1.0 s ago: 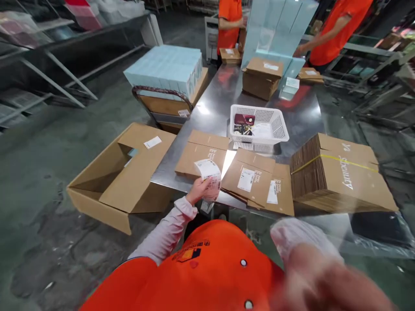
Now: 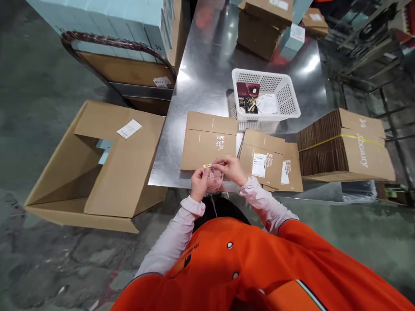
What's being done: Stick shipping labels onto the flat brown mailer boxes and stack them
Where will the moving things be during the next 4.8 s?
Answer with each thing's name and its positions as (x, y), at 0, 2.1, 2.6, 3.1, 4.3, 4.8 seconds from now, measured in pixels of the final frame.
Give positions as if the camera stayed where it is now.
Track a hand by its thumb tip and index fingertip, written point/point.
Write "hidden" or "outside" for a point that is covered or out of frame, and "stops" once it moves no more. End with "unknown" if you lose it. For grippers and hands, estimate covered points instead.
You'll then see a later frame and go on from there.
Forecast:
strip of shipping labels: (214, 177) hidden (234, 165) (217, 176) (194, 144) (230, 168)
flat brown mailer box: (209, 141) (219, 135) (268, 159) (268, 159) (268, 159) hidden
flat brown mailer box: hidden hidden (211, 141) (211, 141) (211, 142) (262, 157)
right hand: (212, 164)/(213, 165) (240, 152)/(246, 146) (233, 166)/(231, 161) (216, 166)/(218, 167) (234, 158)/(237, 152) (233, 169)/(229, 163)

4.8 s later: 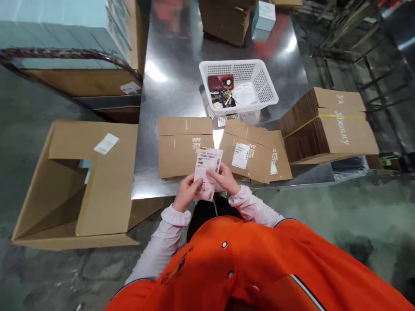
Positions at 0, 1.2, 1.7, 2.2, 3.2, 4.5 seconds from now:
strip of shipping labels: (207, 171) (185, 186) (166, 159) (174, 166) (194, 182) (159, 154)
flat brown mailer box: (185, 145) (185, 145) (184, 146) (201, 136) (252, 152) (252, 152)
flat brown mailer box: hidden hidden hidden hidden (181, 147) (192, 142)
left hand: (203, 178)/(202, 174) (188, 188)/(191, 188) (163, 159)/(166, 161) unknown
right hand: (208, 172)/(207, 165) (186, 143)/(190, 136) (202, 167)/(202, 156) (225, 153)/(228, 146) (188, 170)/(190, 169) (220, 150)/(228, 142)

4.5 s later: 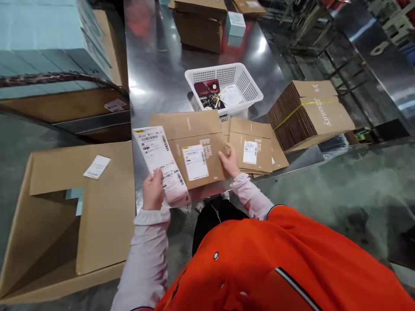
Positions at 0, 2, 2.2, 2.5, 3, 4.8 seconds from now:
strip of shipping labels: (162, 164) hidden (157, 165) (187, 176) (184, 191) hidden
flat brown mailer box: (192, 148) (251, 144) (251, 144) hidden hidden hidden
flat brown mailer box: hidden (179, 155) (186, 143) (245, 148) stops
right hand: (221, 151)/(226, 142) (196, 166)/(202, 158) (215, 158)/(219, 152) (226, 168)/(231, 158) (177, 185)/(180, 182) (205, 161)/(210, 153)

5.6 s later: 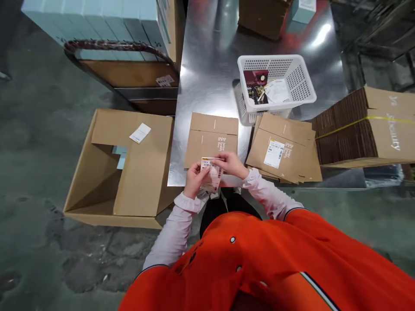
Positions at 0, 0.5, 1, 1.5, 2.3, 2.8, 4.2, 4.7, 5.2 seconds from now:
strip of shipping labels: (211, 173) (207, 174) (198, 183) (189, 150) (215, 178) (210, 178) (200, 163) (200, 153) (210, 175)
flat brown mailer box: (212, 139) (212, 139) (212, 139) (211, 142) (290, 147) (290, 147) (290, 147) hidden hidden
flat brown mailer box: hidden hidden hidden hidden (213, 143) (213, 143) (213, 143) (282, 140) (284, 150)
left hand: (210, 166)/(207, 164) (210, 167)/(208, 169) (195, 188)/(196, 188) (189, 144)/(191, 146) (212, 171)/(209, 176) (206, 169)/(203, 178) (194, 152)/(194, 153) (203, 159)/(200, 158) (209, 170)/(207, 169)
right hand: (211, 161)/(211, 160) (208, 151)/(210, 151) unknown

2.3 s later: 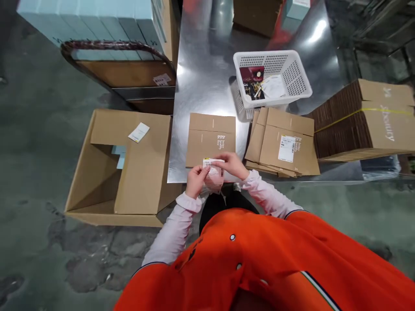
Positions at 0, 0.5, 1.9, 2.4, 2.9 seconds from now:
strip of shipping labels: (213, 173) (209, 174) (199, 159) (197, 148) (209, 170)
flat brown mailer box: (211, 139) (211, 139) (211, 139) (278, 133) (279, 142)
left hand: (210, 166)/(207, 171) (205, 165)/(202, 174) (193, 149)/(192, 150) (201, 154)/(198, 153) (207, 164)/(205, 164)
right hand: (211, 166)/(212, 161) (206, 163)/(208, 162) (224, 157)/(229, 152) (285, 148)/(299, 141) (207, 166)/(208, 161)

